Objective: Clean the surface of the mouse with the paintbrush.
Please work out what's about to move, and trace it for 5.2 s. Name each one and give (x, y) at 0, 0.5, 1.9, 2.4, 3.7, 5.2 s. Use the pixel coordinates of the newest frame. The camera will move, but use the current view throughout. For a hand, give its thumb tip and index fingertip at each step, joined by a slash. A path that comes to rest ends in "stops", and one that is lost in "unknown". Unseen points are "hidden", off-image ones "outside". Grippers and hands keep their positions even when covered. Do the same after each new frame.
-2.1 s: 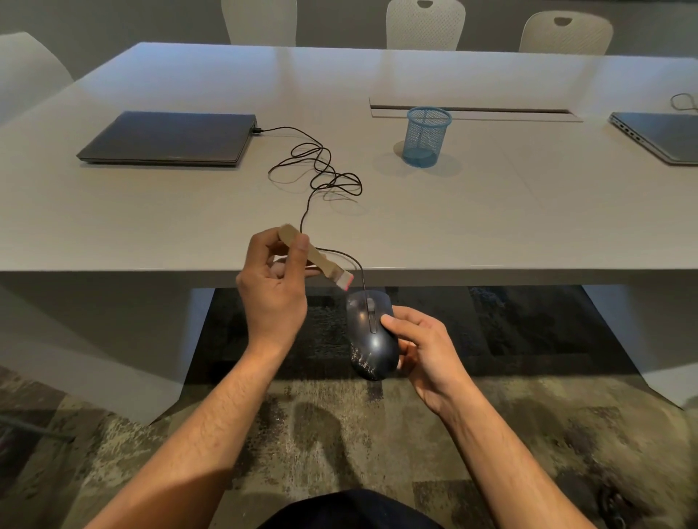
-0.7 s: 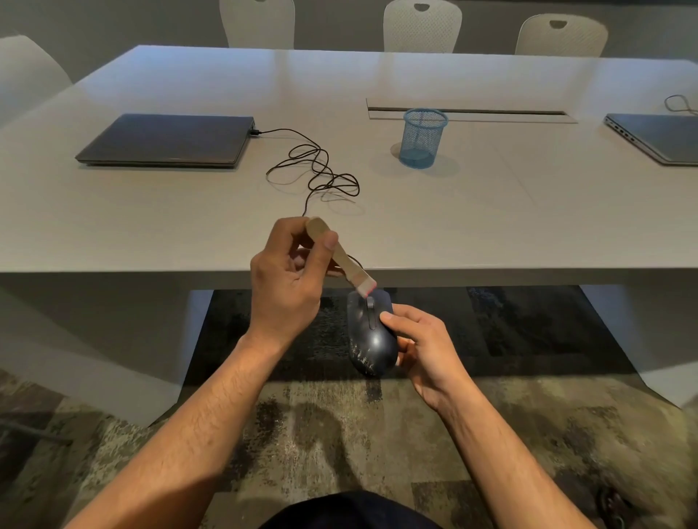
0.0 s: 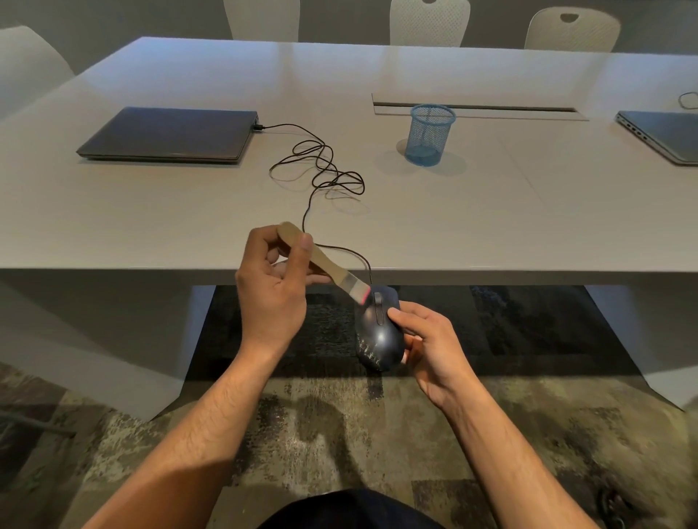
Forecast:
black wired computer mouse: (380, 328) (378, 319) (379, 314) (378, 310) (374, 319) (373, 333)
wooden paintbrush with pink-tipped bristles: (325, 263) (316, 281) (316, 300) (353, 322) (339, 299) (341, 250)
left hand: (306, 236)/(300, 236) (295, 251)/(290, 248) (297, 276)/(284, 269) (337, 303)/(328, 295) (318, 271)/(311, 266) (333, 221)/(329, 217)
right hand: (389, 312)/(377, 308) (389, 305)/(377, 305) (389, 299)/(383, 302) (387, 298)/(379, 298) (386, 304)/(376, 303) (382, 316)/(369, 311)

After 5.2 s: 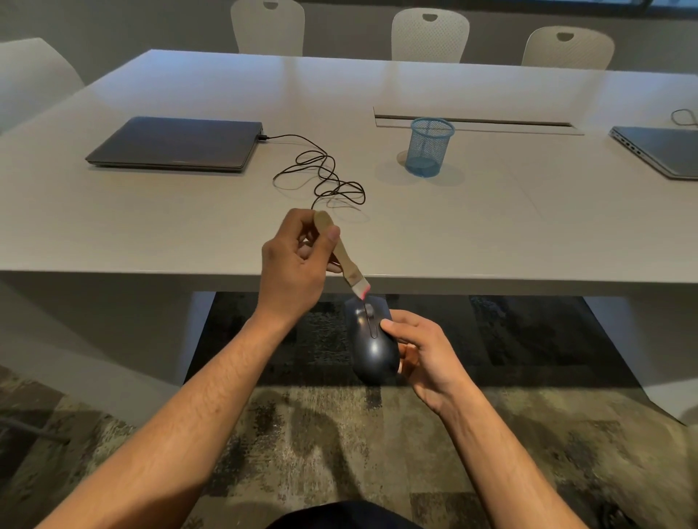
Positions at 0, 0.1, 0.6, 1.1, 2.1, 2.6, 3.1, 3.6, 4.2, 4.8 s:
black wired computer mouse: (372, 338) (374, 340) (373, 339) (381, 331) (381, 321) (376, 325) (377, 332) stops
wooden paintbrush with pink-tipped bristles: (342, 256) (351, 260) (354, 259) (329, 251) (337, 308) (327, 290) (309, 257) (314, 252) (333, 247) (321, 251)
left hand: (335, 228)/(331, 224) (338, 228)/(333, 225) (351, 236)/(345, 230) (307, 220)/(303, 217) (320, 271)/(316, 269) (303, 253)/(295, 252) (288, 228)/(282, 228) (297, 225)/(292, 226) (322, 219)/(316, 220) (310, 228)/(303, 230)
right hand: (382, 322)/(368, 317) (382, 323)/(370, 317) (382, 321)/(369, 316) (389, 315)/(378, 314) (391, 307)/(384, 308) (387, 311)/(377, 311) stops

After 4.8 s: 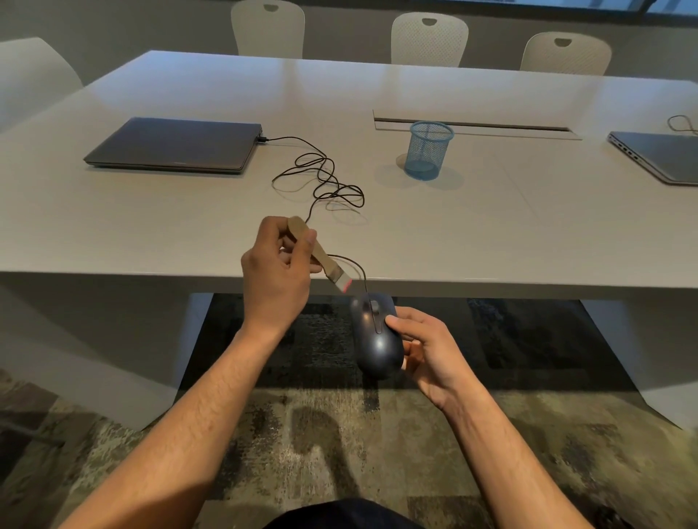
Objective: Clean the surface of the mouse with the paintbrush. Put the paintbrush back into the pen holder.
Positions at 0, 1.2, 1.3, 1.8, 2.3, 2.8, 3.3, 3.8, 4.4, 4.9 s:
black wired computer mouse: (376, 335) (375, 293) (375, 293) (365, 290) (363, 301) (366, 300) (371, 248) (367, 221) (375, 216) (375, 220)
wooden paintbrush with pink-tipped bristles: (321, 254) (353, 294) (332, 291) (322, 297) (300, 248) (300, 231) (286, 218) (297, 197) (340, 163) (391, 117)
left hand: (310, 231)/(302, 233) (327, 271)/(321, 265) (309, 273)/(302, 268) (291, 273)/(281, 269) (275, 219)/(267, 217) (274, 199)/(272, 204) (259, 188)/(257, 192) (273, 168)/(272, 171) (320, 136)/(321, 138) (374, 89)/(369, 93)
right hand: (387, 318)/(373, 313) (385, 281)/(382, 284) (385, 281)/(382, 282) (377, 278)/(374, 280) (372, 285)/(365, 286) (375, 285)/(366, 282) (379, 234)/(375, 233) (373, 209)/(373, 209) (384, 200)/(393, 193) (425, 178)/(436, 171)

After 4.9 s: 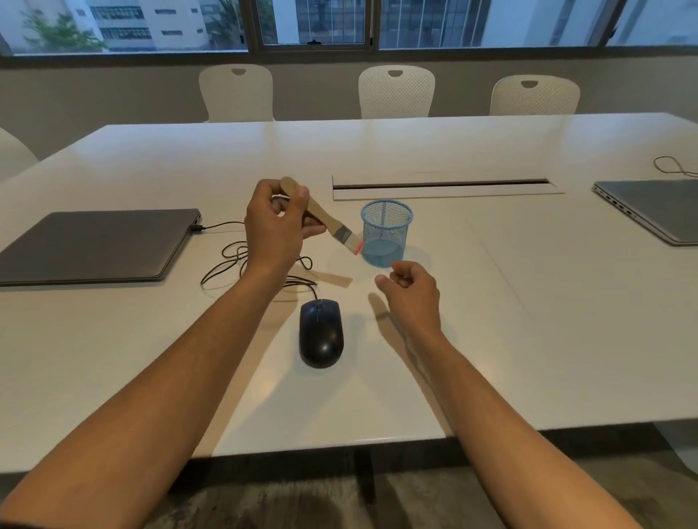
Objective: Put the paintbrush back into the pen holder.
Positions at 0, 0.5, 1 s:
wooden paintbrush with pink-tipped bristles: (323, 216) (360, 179) (369, 213)
left hand: (297, 187)/(293, 191) (344, 154)/(339, 156) (370, 189)/(361, 190)
right hand: (380, 276)/(394, 262) (371, 251)/(408, 229) (367, 244)/(396, 229)

